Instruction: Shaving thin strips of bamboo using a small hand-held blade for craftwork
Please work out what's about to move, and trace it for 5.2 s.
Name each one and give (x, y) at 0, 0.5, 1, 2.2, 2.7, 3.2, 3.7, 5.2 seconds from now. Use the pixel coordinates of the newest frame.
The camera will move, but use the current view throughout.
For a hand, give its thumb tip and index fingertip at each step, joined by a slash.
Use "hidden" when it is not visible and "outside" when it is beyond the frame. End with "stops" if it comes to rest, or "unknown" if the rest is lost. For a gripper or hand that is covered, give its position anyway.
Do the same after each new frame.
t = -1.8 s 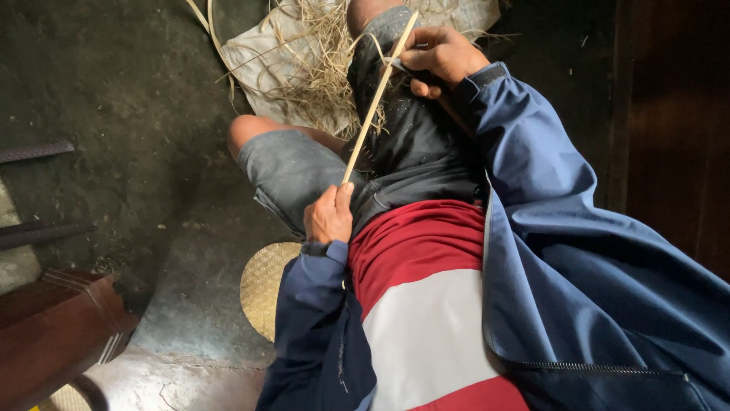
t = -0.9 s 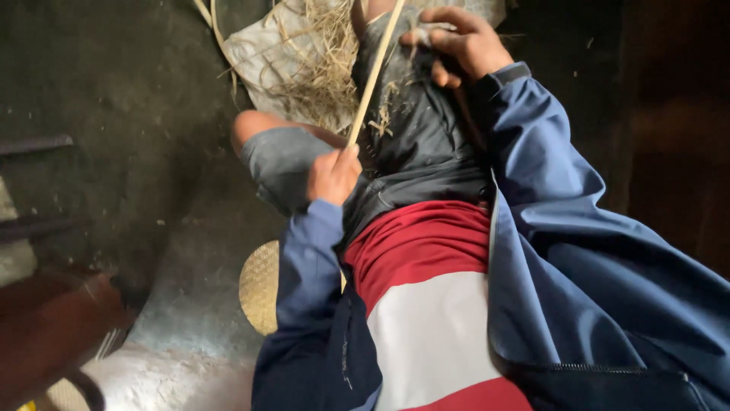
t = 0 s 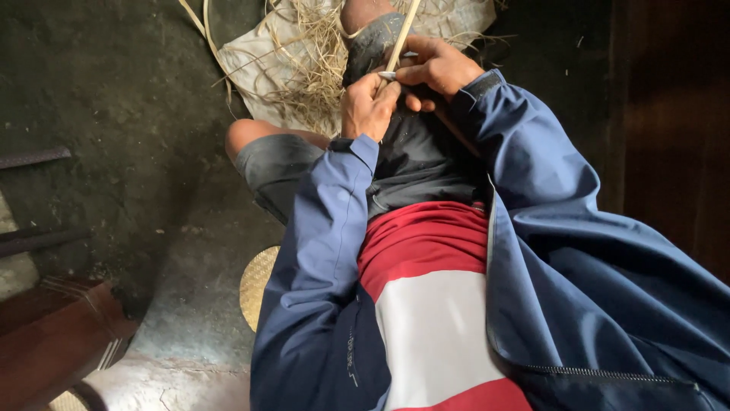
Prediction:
long bamboo strip: (398, 48) (400, 51) (385, 89) (346, 116) (386, 56) (391, 53) (392, 49) (369, 119)
wooden-handled knife: (391, 75) (393, 72) (398, 66) (463, 91) (383, 87) (386, 83) stops
left hand: (395, 85)/(393, 98) (388, 96)/(388, 116) (363, 156)/(368, 169) (330, 201)/(340, 214) (379, 106)/(386, 99) (392, 91)/(389, 89) (392, 86)/(384, 110) (349, 197)/(351, 216)
right hand: (395, 78)/(384, 65) (397, 73)/(389, 69) (403, 65)/(394, 63) (423, 34)/(415, 28) (391, 85)/(374, 68) (394, 85)/(376, 68) (392, 83)/(379, 75) (394, 75)/(387, 71)

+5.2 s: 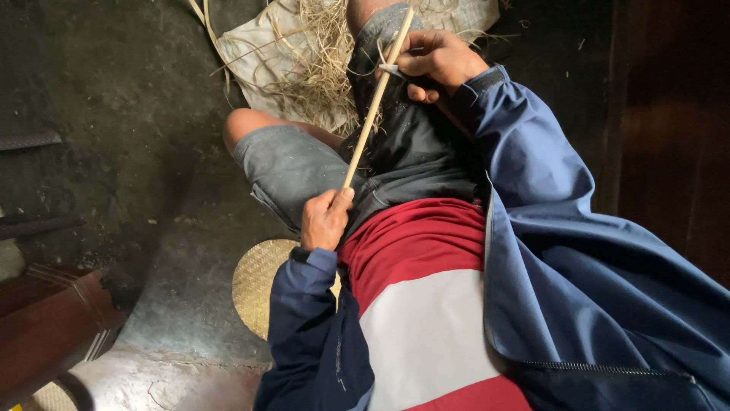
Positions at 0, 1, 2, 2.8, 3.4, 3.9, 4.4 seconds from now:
long bamboo strip: (372, 112) (357, 93) (407, 40) (399, 75) (401, 57) (389, 87) (385, 109)
wooden-handled knife: (394, 71) (404, 52) (397, 71) (404, 65) (400, 66) (402, 66) (412, 53)
left hand: (349, 191)/(350, 210) (340, 170)/(341, 190) (402, 77)/(396, 105) (385, 119)/(384, 144) (389, 100)/(389, 125) (372, 145)/(371, 168) (357, 185)/(354, 205)
right hand: (399, 67)/(393, 63) (409, 55)/(400, 40) (403, 73)/(392, 64) (409, 64)/(399, 64) (403, 68)/(397, 59) (407, 65)/(401, 60) (417, 49)/(418, 45)

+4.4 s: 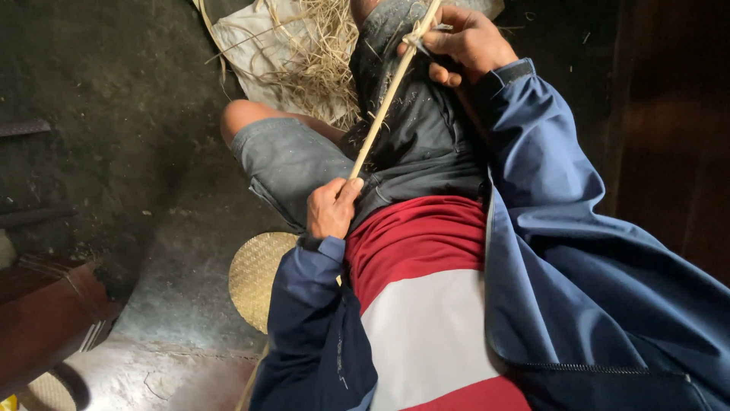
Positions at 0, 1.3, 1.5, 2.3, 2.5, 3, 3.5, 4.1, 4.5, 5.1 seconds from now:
long bamboo strip: (387, 103) (386, 96) (391, 88) (389, 72) (392, 57) (401, 44) (404, 43) (399, 44) (401, 45) (369, 52)
wooden-handled knife: (417, 45) (425, 36) (425, 43) (405, 56) (394, 74) (390, 80) (392, 73) (389, 79) (389, 79) (448, 116)
left hand: (357, 180)/(353, 200) (350, 171)/(353, 163) (354, 159)/(357, 168) (362, 127)/(373, 118) (365, 117)/(377, 113) (382, 93)/(382, 94) (393, 80)/(377, 111) (393, 93)/(388, 86) (394, 87)/(386, 89) (364, 92)/(362, 100)
right hand: (423, 41)/(424, 37) (422, 26)/(418, 22) (419, 30)/(421, 26) (401, 59)/(397, 48) (405, 83)/(386, 58) (396, 85)/(392, 54) (399, 80)/(391, 57) (394, 85)/(386, 61) (393, 79)/(389, 61) (414, 57)/(409, 50)

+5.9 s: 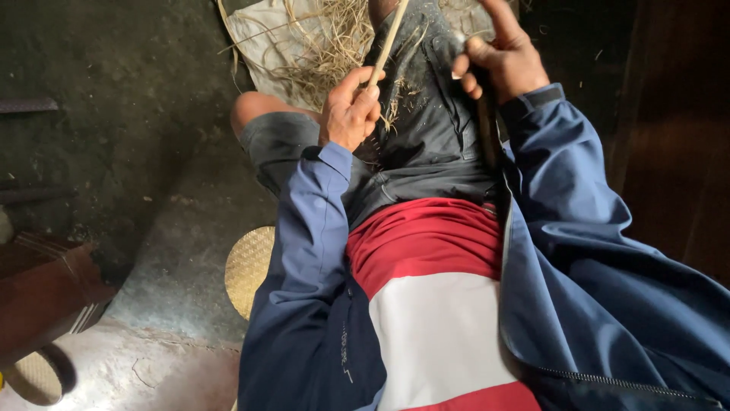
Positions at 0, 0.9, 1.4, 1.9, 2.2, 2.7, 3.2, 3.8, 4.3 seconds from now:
long bamboo strip: (388, 43) (402, 47) (404, 49) stops
wooden-handled knife: (484, 103) (405, 60) (402, 67) (408, 59) (399, 70) (409, 60) (411, 58) (403, 67) (404, 64)
left hand: (376, 86)/(384, 76) (406, 87)/(376, 112) (409, 88)/(380, 110) (408, 87)/(379, 112) (410, 90)/(385, 110) (410, 91)/(382, 113) (413, 90)/(386, 111) stops
right hand: (469, 44)/outside (412, 73)/(413, 78) (407, 78)/(408, 76) (412, 72)/(416, 73) (409, 85)/(410, 88) (412, 77)/(415, 81) (416, 76)/(421, 76) (406, 86)/(418, 89) (411, 87)/(414, 85)

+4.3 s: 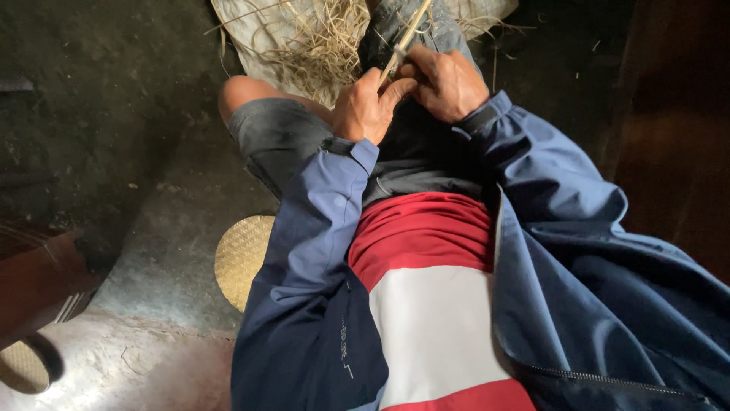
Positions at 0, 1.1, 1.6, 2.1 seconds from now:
long bamboo strip: (405, 41) (397, 45) (402, 46) (380, 42)
wooden-handled knife: (403, 53) (397, 67) (396, 60) (403, 76)
left hand: (413, 84)/(382, 96) (414, 92)/(380, 95) (411, 88)/(384, 94) (364, 85)/(384, 76)
right hand: (410, 77)/(413, 75) (410, 79)/(410, 85) (400, 79)/(408, 82) (407, 92)/(396, 75)

